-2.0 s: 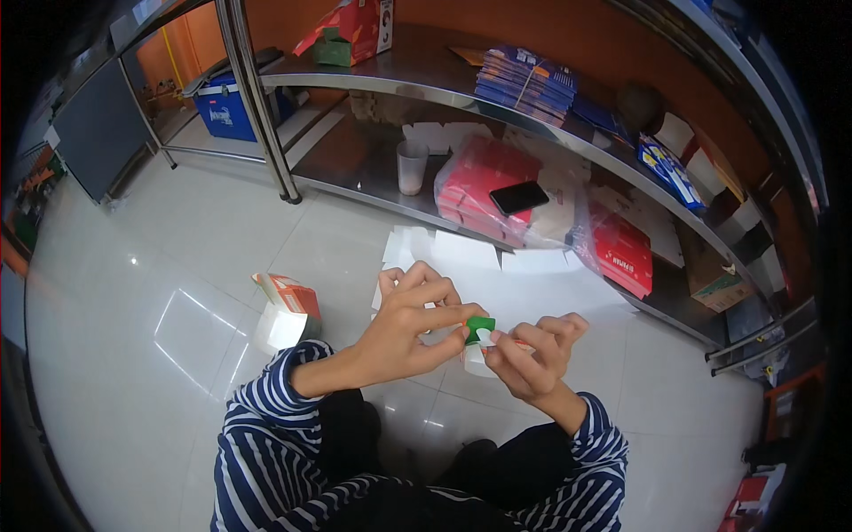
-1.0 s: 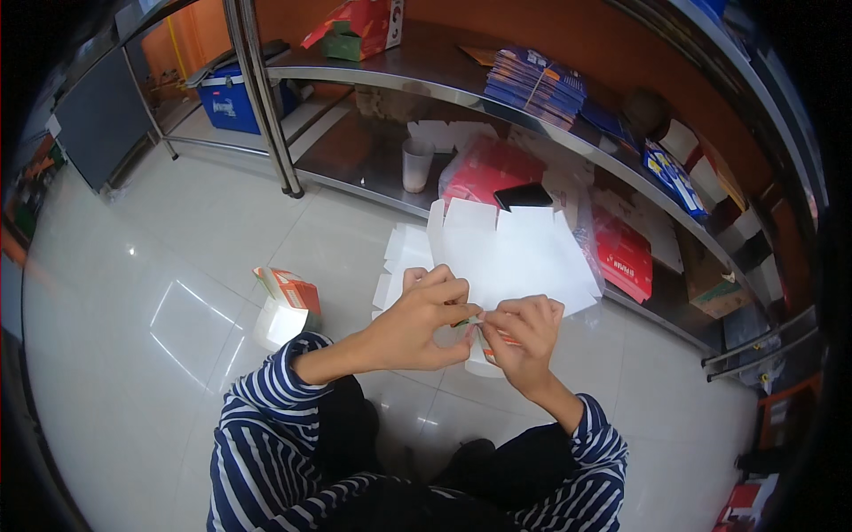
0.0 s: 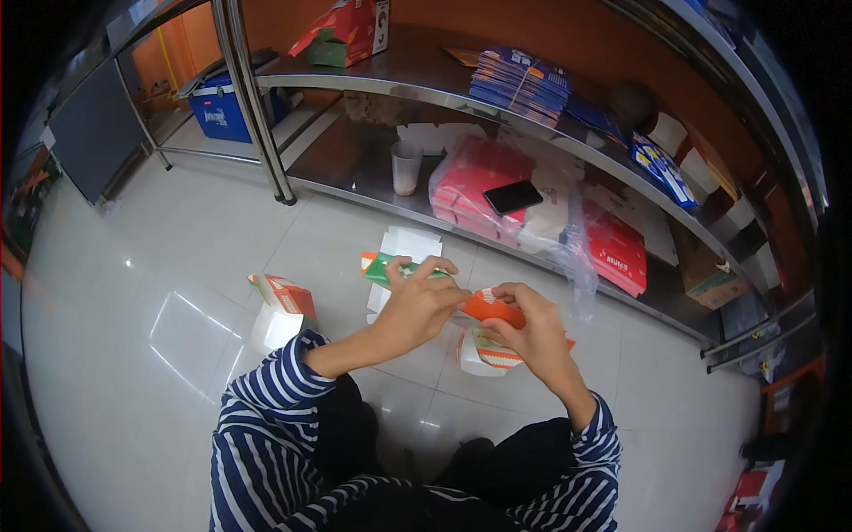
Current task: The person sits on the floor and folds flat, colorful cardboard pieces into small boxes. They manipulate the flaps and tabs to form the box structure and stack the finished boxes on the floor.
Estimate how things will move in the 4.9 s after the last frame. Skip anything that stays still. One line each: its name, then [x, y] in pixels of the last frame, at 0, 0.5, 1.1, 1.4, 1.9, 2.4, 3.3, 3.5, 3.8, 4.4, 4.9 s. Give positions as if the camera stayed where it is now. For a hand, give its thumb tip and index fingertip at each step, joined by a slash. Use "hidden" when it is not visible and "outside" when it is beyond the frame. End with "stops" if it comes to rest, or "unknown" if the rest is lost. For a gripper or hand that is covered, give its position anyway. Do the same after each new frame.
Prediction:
colorful cardboard food box: [459, 293] [435, 285] [434, 283] [442, 283] [453, 278] [456, 281] [458, 245] [460, 246] [467, 254] [463, 277] [474, 263]
left hand: [453, 310]/[466, 299] [445, 320]/[454, 318] [447, 338]/[448, 331] [451, 340]/[451, 327] [441, 299]/[441, 283] [464, 292]/[465, 278] [467, 316]/[461, 306] [469, 317]/[466, 300] [440, 281]/[449, 276] [461, 290]/[462, 264] [460, 323]/[479, 300]
right hand: [493, 318]/[497, 301] [479, 335]/[473, 324] [469, 330]/[467, 321] [460, 331]/[486, 289] [508, 288]/[514, 266] [509, 276]/[505, 268] [486, 318]/[488, 304] [478, 327]/[481, 309] [514, 284]/[560, 236] [491, 304]/[489, 290] [495, 316]/[492, 310]

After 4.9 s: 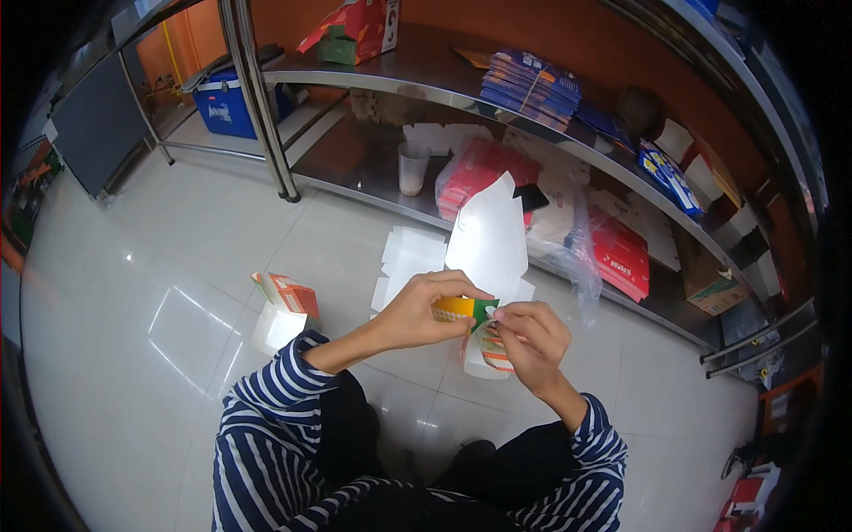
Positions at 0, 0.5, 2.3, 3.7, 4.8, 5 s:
colorful cardboard food box: [485, 266] [487, 279] [469, 319] [478, 306] [471, 316] [470, 317]
left hand: [470, 327]/[489, 303] [472, 349]/[486, 327] [441, 326]/[464, 317] [457, 340]/[459, 335] [445, 339]/[454, 314] [446, 338]/[456, 314]
right hand: [503, 320]/[502, 314] [483, 328]/[502, 305] [486, 324]/[487, 323] [478, 337]/[481, 336] [472, 340]/[474, 334] [472, 337]/[473, 335]

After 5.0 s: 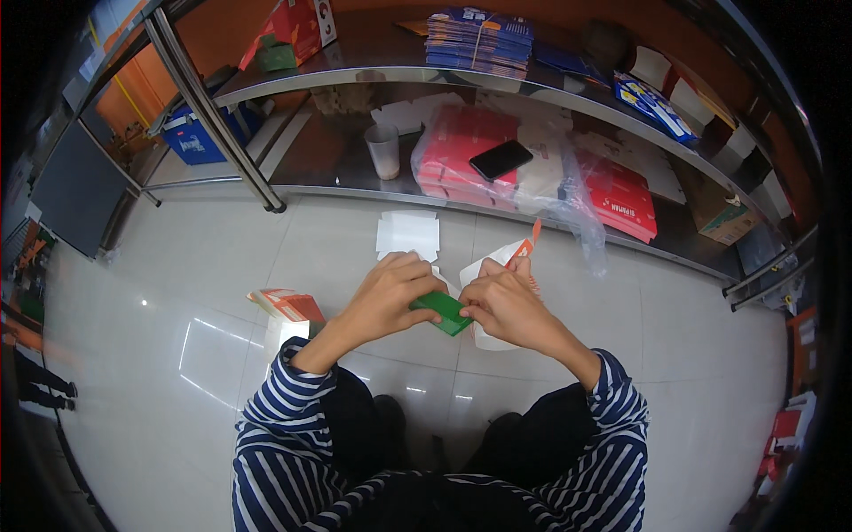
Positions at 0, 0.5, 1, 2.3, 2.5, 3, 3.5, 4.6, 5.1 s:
colorful cardboard food box: [459, 295] [457, 244] [472, 262] [427, 247] [427, 244] [400, 250] [420, 265] [609, 324] [539, 354]
stack of folded cardboard boxes: [494, 332] [494, 332] [494, 332] [494, 332] [494, 332] [494, 332] [494, 332] [507, 299] [502, 293]
left hand: [437, 322]/[442, 295] [456, 318]/[465, 298] [435, 299]/[439, 283] [460, 310]/[454, 309] [462, 311]/[459, 305] [464, 295]/[457, 286] [469, 291]/[455, 246] [508, 356]/[529, 287] [532, 302]/[540, 275]
right hand: [467, 316]/[468, 313] [493, 248]/[517, 199] [526, 232]/[525, 225] [492, 296]/[473, 290] [485, 305]/[475, 295] [479, 290]/[474, 272] [487, 250]/[484, 232] [644, 327]/[645, 321] [577, 346]/[570, 338]

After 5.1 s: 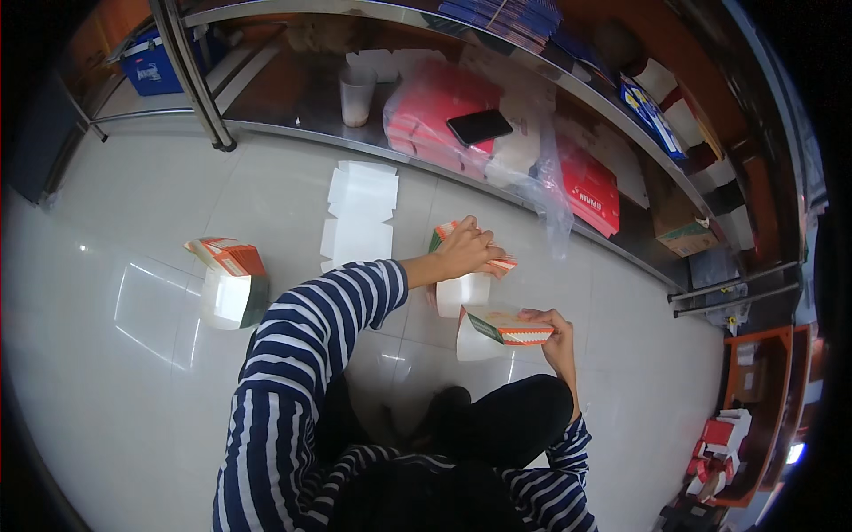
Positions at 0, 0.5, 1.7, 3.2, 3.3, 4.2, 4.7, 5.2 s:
colorful cardboard food box: [495, 332] [490, 321] [477, 300] [456, 285] [453, 283] [453, 301] stops
colorful cardboard food box: [359, 217] [359, 217] [359, 217] [363, 218] [358, 215] [445, 213] [538, 279] [503, 242]
stack of folded cardboard boxes: [469, 266] [463, 266] [449, 262] [460, 260] [457, 258] [452, 301] stops
left hand: [493, 279]/[505, 252] [497, 289]/[498, 264] [497, 268]/[498, 257] [366, 274]/[370, 258] [363, 269]/[367, 259] [394, 195]/[404, 139] [435, 303]/[467, 266] [438, 309]/[479, 287]
right hand: [535, 330]/[530, 321] [527, 319]/[523, 311] [515, 299]/[514, 294] [435, 299]/[432, 279] [434, 300]/[431, 280] [462, 222]/[471, 198] [481, 317]/[484, 317] [479, 312]/[476, 305]

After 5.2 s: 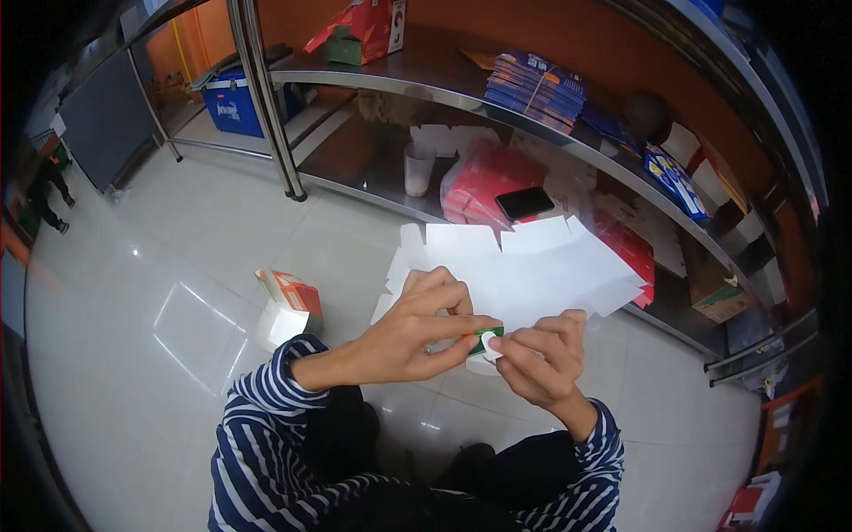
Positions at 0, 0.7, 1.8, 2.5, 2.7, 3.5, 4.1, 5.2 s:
colorful cardboard food box: [506, 277] [489, 287] [432, 305] [429, 286] [424, 283] [453, 304] [462, 286] [450, 259]
left hand: [466, 342]/[499, 324] [470, 322]/[464, 305] [458, 292]/[458, 287] [461, 324]/[464, 312] [464, 325]/[467, 315] [461, 348]/[470, 328] [437, 321]/[462, 274] [469, 310]/[476, 301]
right hand: [502, 351]/[497, 340] [485, 332]/[510, 282] [507, 310]/[510, 292] [488, 338]/[487, 332] [486, 338]/[482, 329] [467, 348]/[478, 317] [528, 299]/[543, 265] [514, 299]/[514, 291]

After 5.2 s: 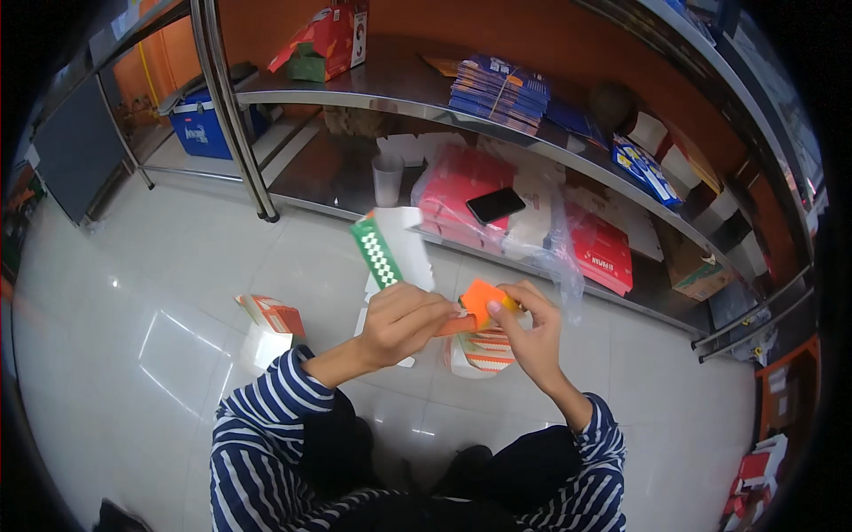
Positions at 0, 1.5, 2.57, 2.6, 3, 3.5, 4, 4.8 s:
colorful cardboard food box: [423, 277] [469, 256] [459, 289] [462, 289] [481, 269] [484, 270] [485, 296] [460, 339]
left hand: [448, 320]/[454, 310] [416, 286]/[421, 257] [441, 289]/[444, 280] [443, 291]/[446, 281] [458, 323]/[466, 308] [457, 345]/[469, 317] [452, 335]/[461, 314] [448, 333]/[454, 313]
right hand: [491, 305]/[491, 297] [511, 293]/[525, 257] [476, 326]/[480, 312] [475, 327]/[480, 314] [482, 338]/[484, 327] [481, 334]/[481, 324] [469, 337]/[478, 315] [480, 330]/[482, 324]

